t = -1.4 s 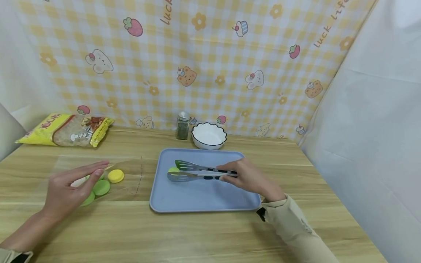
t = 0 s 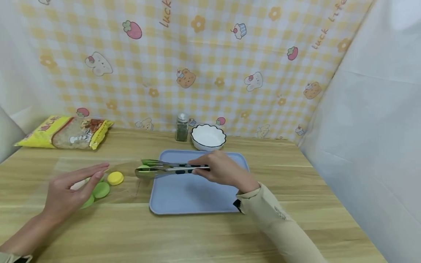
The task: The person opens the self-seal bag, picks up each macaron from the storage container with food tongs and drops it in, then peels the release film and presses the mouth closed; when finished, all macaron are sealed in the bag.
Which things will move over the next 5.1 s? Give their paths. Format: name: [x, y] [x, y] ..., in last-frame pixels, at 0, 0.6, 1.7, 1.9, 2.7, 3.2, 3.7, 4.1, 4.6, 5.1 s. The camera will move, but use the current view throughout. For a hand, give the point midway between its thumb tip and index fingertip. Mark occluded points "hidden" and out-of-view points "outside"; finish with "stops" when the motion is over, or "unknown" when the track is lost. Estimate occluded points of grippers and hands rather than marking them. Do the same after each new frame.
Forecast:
metal food tongs: [171, 168] [149, 180] [147, 185] [149, 185] [223, 169] [258, 164] [271, 162] [274, 162] [273, 166] [273, 170]
green macaron: [145, 167] [122, 181] [114, 192] stops
right hand: [187, 170] [166, 180] [160, 187] [168, 185] [236, 173] [269, 170] [282, 168] [285, 169] [283, 172] [282, 180]

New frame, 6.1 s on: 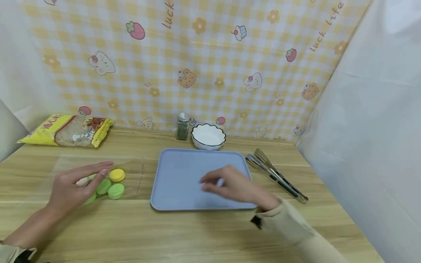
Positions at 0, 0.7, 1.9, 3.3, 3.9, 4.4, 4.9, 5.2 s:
green macaron: [116, 191] [116, 191] [116, 191] [142, 190] [197, 196] [216, 202] [216, 211] [216, 212]
clear self-seal bag with macarons: [100, 180] [97, 180] [102, 179] [121, 181] [183, 185] [203, 191] [208, 190] [210, 190]
left hand: [104, 170] [104, 170] [128, 160] [81, 153] [131, 163] [158, 162] [171, 163] [176, 164]
right hand: [198, 186] [81, 215] [88, 208] [158, 181] [220, 179] [243, 184] [252, 187] [253, 187]

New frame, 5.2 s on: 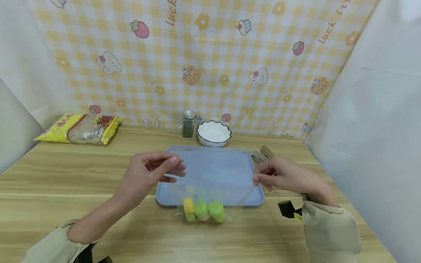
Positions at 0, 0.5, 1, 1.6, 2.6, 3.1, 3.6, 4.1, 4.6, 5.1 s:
green macaron: [216, 209] [216, 208] [215, 214] [215, 217] [214, 220] [213, 218] [211, 216] stops
clear self-seal bag with macarons: [210, 188] [211, 187] [202, 198] [200, 201] [199, 207] [199, 201] [197, 198] [196, 193] [198, 192] [200, 191]
left hand: [177, 162] [182, 161] [185, 166] [187, 171] [188, 179] [186, 174] [184, 169] [182, 166] stops
right hand: [254, 185] [264, 186] unknown

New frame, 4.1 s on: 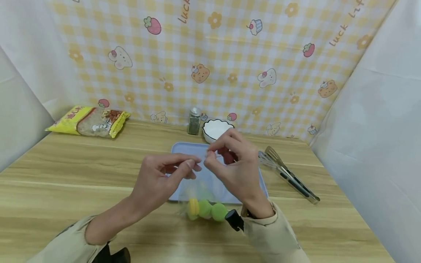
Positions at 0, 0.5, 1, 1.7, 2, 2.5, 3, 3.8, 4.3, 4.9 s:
clear self-seal bag with macarons: [207, 191] [209, 190] [211, 188] [212, 187] [213, 186] [214, 185] [215, 183] stops
thin release film strip: hidden hidden hidden [212, 156] [217, 155] [225, 151] [230, 150] [238, 148] [244, 146] [251, 145]
left hand: [194, 163] [195, 162] [195, 163] [194, 162] [194, 161] [193, 159] [192, 158] [191, 156] stops
right hand: [205, 154] [211, 158] [214, 159] [218, 156] [225, 155] [236, 151] [245, 150] [257, 148] [267, 146] [277, 145]

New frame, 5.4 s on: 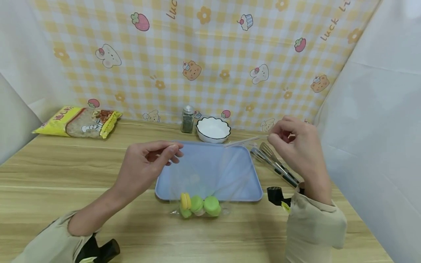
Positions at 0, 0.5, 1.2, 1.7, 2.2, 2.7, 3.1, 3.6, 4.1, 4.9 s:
thin release film strip: [246, 140] [250, 139] [254, 138] [258, 137] [263, 137] [269, 136] [274, 136] [279, 136] [283, 137] [288, 138]
left hand: [177, 150] [175, 147] [174, 146] [174, 146] [174, 145] [173, 145] stops
right hand: [273, 139] [279, 136] [284, 135] [288, 135] [296, 134] [304, 134] [310, 134] [317, 134] [320, 136] [326, 137]

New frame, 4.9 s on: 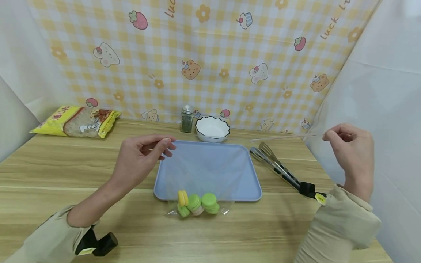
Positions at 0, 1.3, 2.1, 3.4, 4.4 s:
right hand: [326, 137] [335, 138] [323, 143] [269, 134] [234, 151]

